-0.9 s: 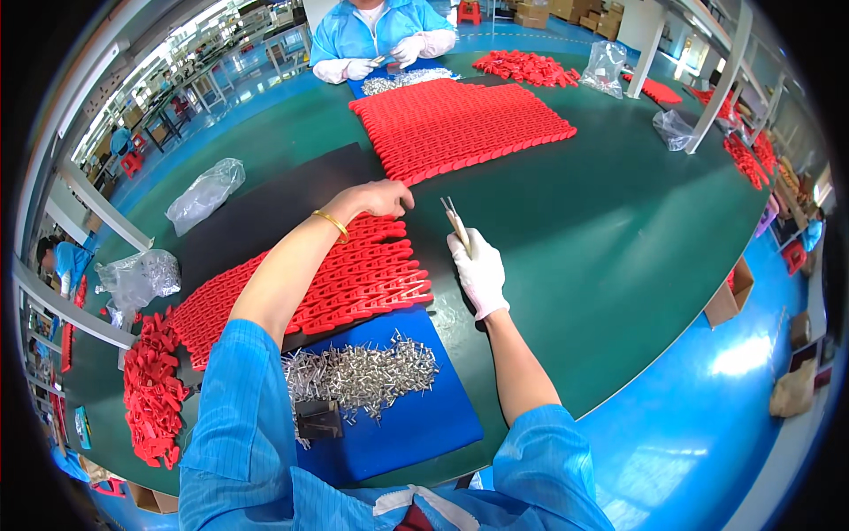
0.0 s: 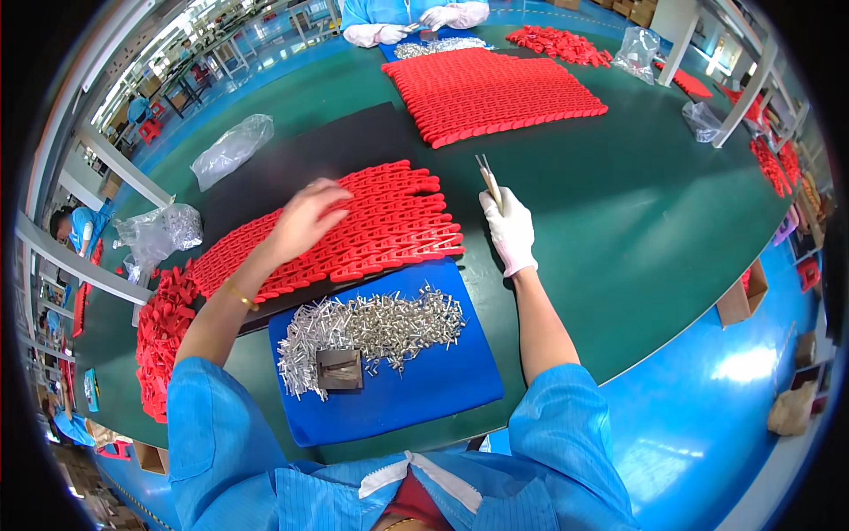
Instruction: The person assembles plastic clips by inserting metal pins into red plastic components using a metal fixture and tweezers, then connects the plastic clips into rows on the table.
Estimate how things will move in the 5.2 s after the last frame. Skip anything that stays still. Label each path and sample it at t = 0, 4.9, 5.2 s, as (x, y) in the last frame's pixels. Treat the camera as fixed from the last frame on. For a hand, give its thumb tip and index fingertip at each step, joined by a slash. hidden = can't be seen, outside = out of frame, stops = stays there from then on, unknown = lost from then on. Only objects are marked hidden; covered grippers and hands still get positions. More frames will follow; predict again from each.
handful of red plastic clips: hidden (458, 209) (440, 183)
left hand: (341, 216)/(347, 199) (467, 222)/(457, 205) (455, 192)/(445, 172)

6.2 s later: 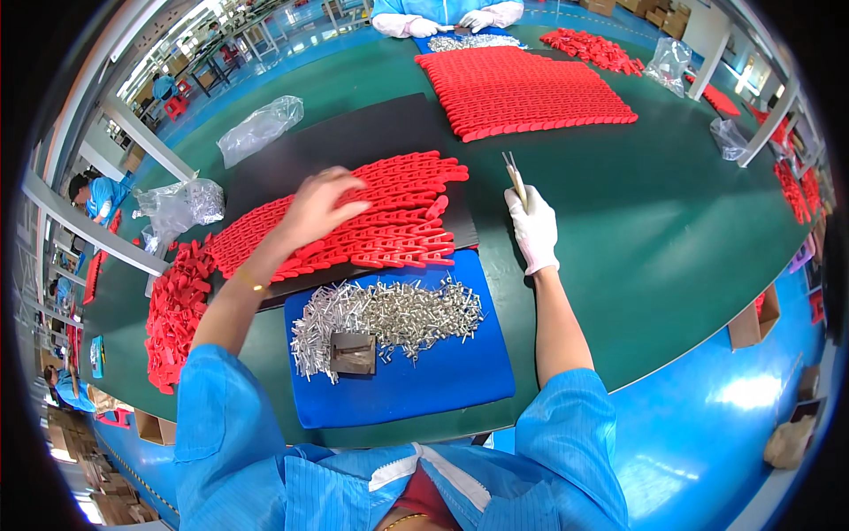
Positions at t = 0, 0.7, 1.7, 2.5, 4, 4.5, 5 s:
red plastic clip: hidden hidden hidden hidden (438, 143) (445, 139) (355, 223)
left hand: (361, 214)/(361, 192) (435, 214)/(436, 201) (351, 207)/(358, 187) (444, 180)/(453, 168) (327, 222)/(332, 197) (438, 146)/(439, 127) (346, 238)/(344, 230)

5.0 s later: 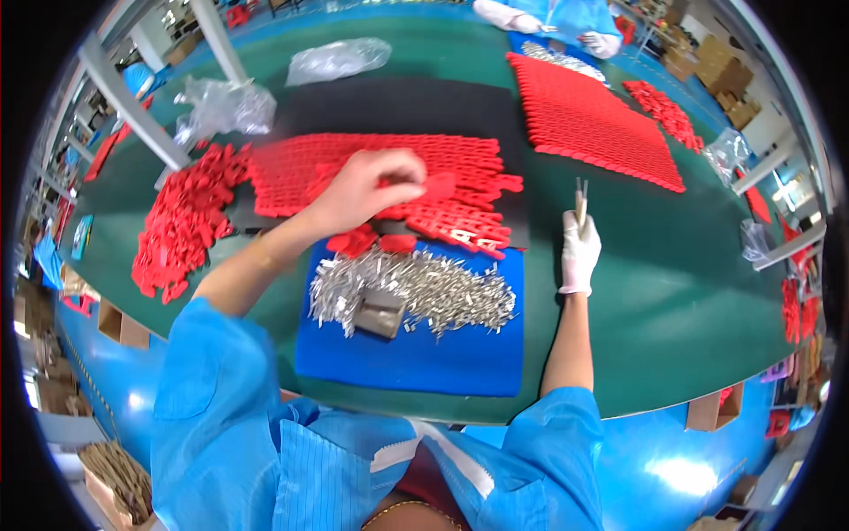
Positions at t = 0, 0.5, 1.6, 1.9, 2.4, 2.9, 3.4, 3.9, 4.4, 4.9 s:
metal tweezers: (581, 204) (531, 273) (452, 329) (448, 327) (453, 323) (461, 326) (567, 326) (528, 308) (525, 312) (498, 331)
red plastic clip: (435, 187) (390, 307) (392, 309) (383, 307) stops
left hand: (414, 198)/(416, 189) (379, 307)/(376, 304) (367, 325)/(385, 309) (373, 330)/(386, 311) (352, 327)/(347, 295) (365, 335)/(351, 290) (344, 321)/(330, 277) (373, 302)/(366, 264) (395, 323)/(399, 300) (451, 341)/(447, 336)
right hand: (568, 218)/(567, 216) (512, 288)/(510, 285) (428, 341)/(433, 326) (429, 335)/(433, 322) (438, 333)/(442, 322) (446, 331)/(454, 324) (542, 328)/(538, 326) (507, 322)/(505, 318) (498, 323)/(502, 318) unknown

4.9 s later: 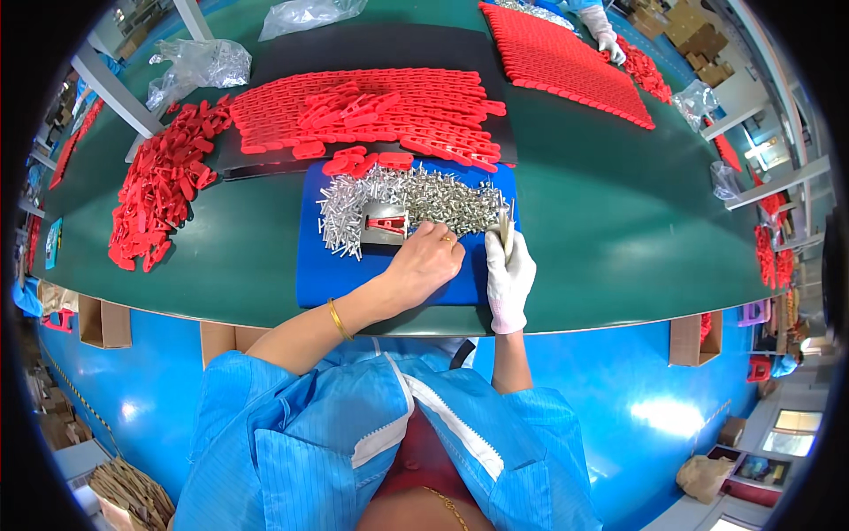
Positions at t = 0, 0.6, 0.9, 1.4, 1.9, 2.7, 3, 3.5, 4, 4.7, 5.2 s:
metal tweezers: (500, 239) (470, 261) (425, 272) (429, 272) (425, 269) (398, 272) (414, 274) (418, 260) (413, 261) (427, 248) (430, 258)
small metal spring: hidden (405, 258) (381, 261) (385, 258) (384, 257) (369, 225) (387, 257) (388, 246) (387, 250) (416, 226) (416, 235)
left hand: (452, 257)/(448, 253) (401, 269)/(410, 254) (375, 276)/(379, 264) (377, 272)/(380, 262) (374, 270)/(378, 258) (368, 217)/(382, 214) (356, 232)/(378, 228) (365, 247)/(380, 245) (375, 249)/(392, 247) (344, 222)/(356, 206) (340, 261)/(343, 247)

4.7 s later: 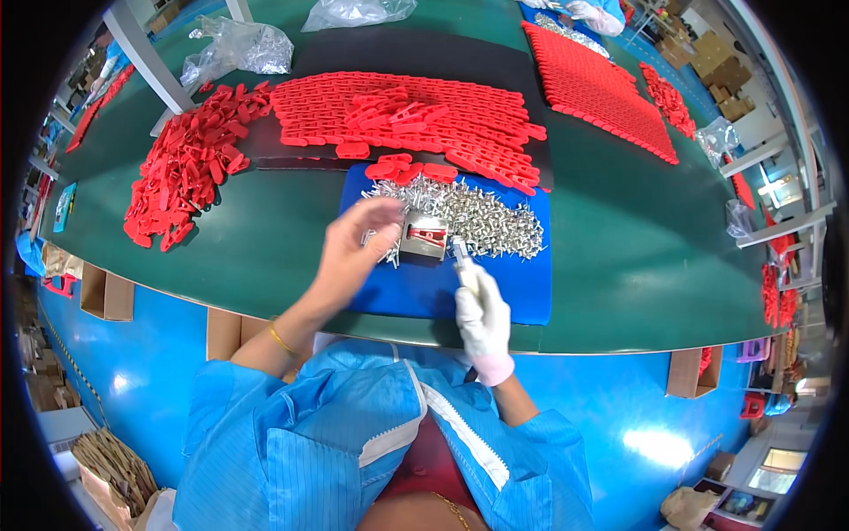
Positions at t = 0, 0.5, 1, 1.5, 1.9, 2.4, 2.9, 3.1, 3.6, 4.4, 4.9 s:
metal tweezers: (464, 263) (465, 273) (472, 262) (458, 246) (454, 244) (452, 244) (451, 246) (452, 247) (456, 272) (643, 282) (465, 239)
red plastic clip: (427, 235) (427, 235) (427, 235) (427, 235) (431, 236) (436, 238) (434, 235) (434, 237) (434, 267) (259, 232) (339, 255)
left hand: (389, 229)/(403, 214) (373, 265)/(379, 252) (386, 247)/(388, 241) (415, 233)/(417, 231) (421, 234)/(421, 231) (410, 244)/(426, 231) (403, 261)/(424, 236) (407, 256)/(425, 233) (421, 269)/(429, 264) (268, 234)/(295, 241) (324, 229)/(371, 261)
right hand: (453, 293)/(466, 265) (458, 298)/(461, 278) (479, 281)/(481, 268) (471, 260)/(478, 253) (466, 255)/(475, 255) (462, 255)/(471, 252) (463, 258)/(474, 253) (464, 258)/(478, 255) (473, 282)/(483, 266) (622, 295)/(615, 287) (465, 260)/(470, 247)

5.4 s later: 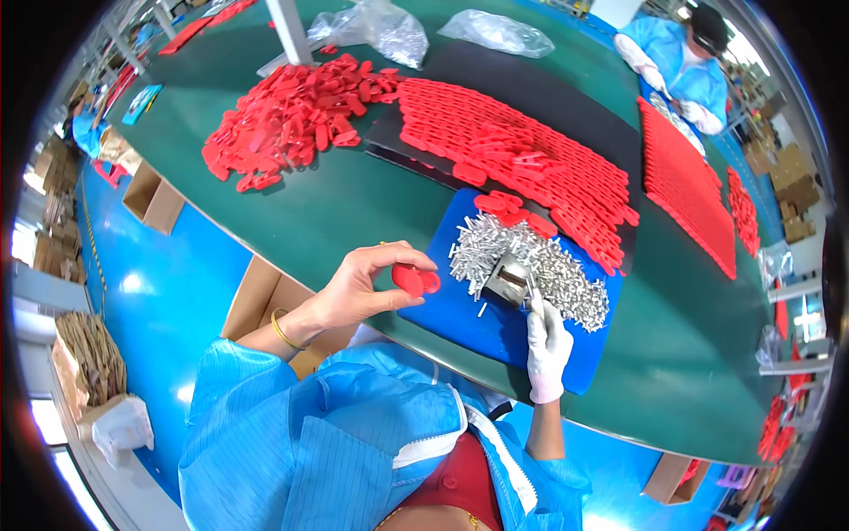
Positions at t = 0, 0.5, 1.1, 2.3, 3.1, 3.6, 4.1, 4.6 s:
metal tweezers: (536, 297) (552, 299) (535, 298) (532, 303) (542, 302) (540, 300) (539, 300) (580, 306)
red plastic clip: (415, 280) (265, 300) hidden hidden hidden hidden hidden hidden
red plastic clip: (540, 224) (540, 224) (540, 224) (542, 226) (516, 286) (511, 283) (506, 280) (504, 278)
left hand: (417, 302)/(431, 271) (265, 288)/(260, 269) (481, 204)/(491, 192) (526, 223)/(535, 217) (509, 282)/(510, 278) (500, 279)/(509, 275) (477, 296)/(497, 288) (469, 320)/(480, 313)
right hand: (530, 316)/(533, 303) (544, 311)/(542, 300) (528, 317)/(540, 301) (522, 314)/(534, 300) (534, 316)/(540, 296) (531, 316)/(537, 300) (530, 315)/(538, 302) (563, 315)/(555, 305)

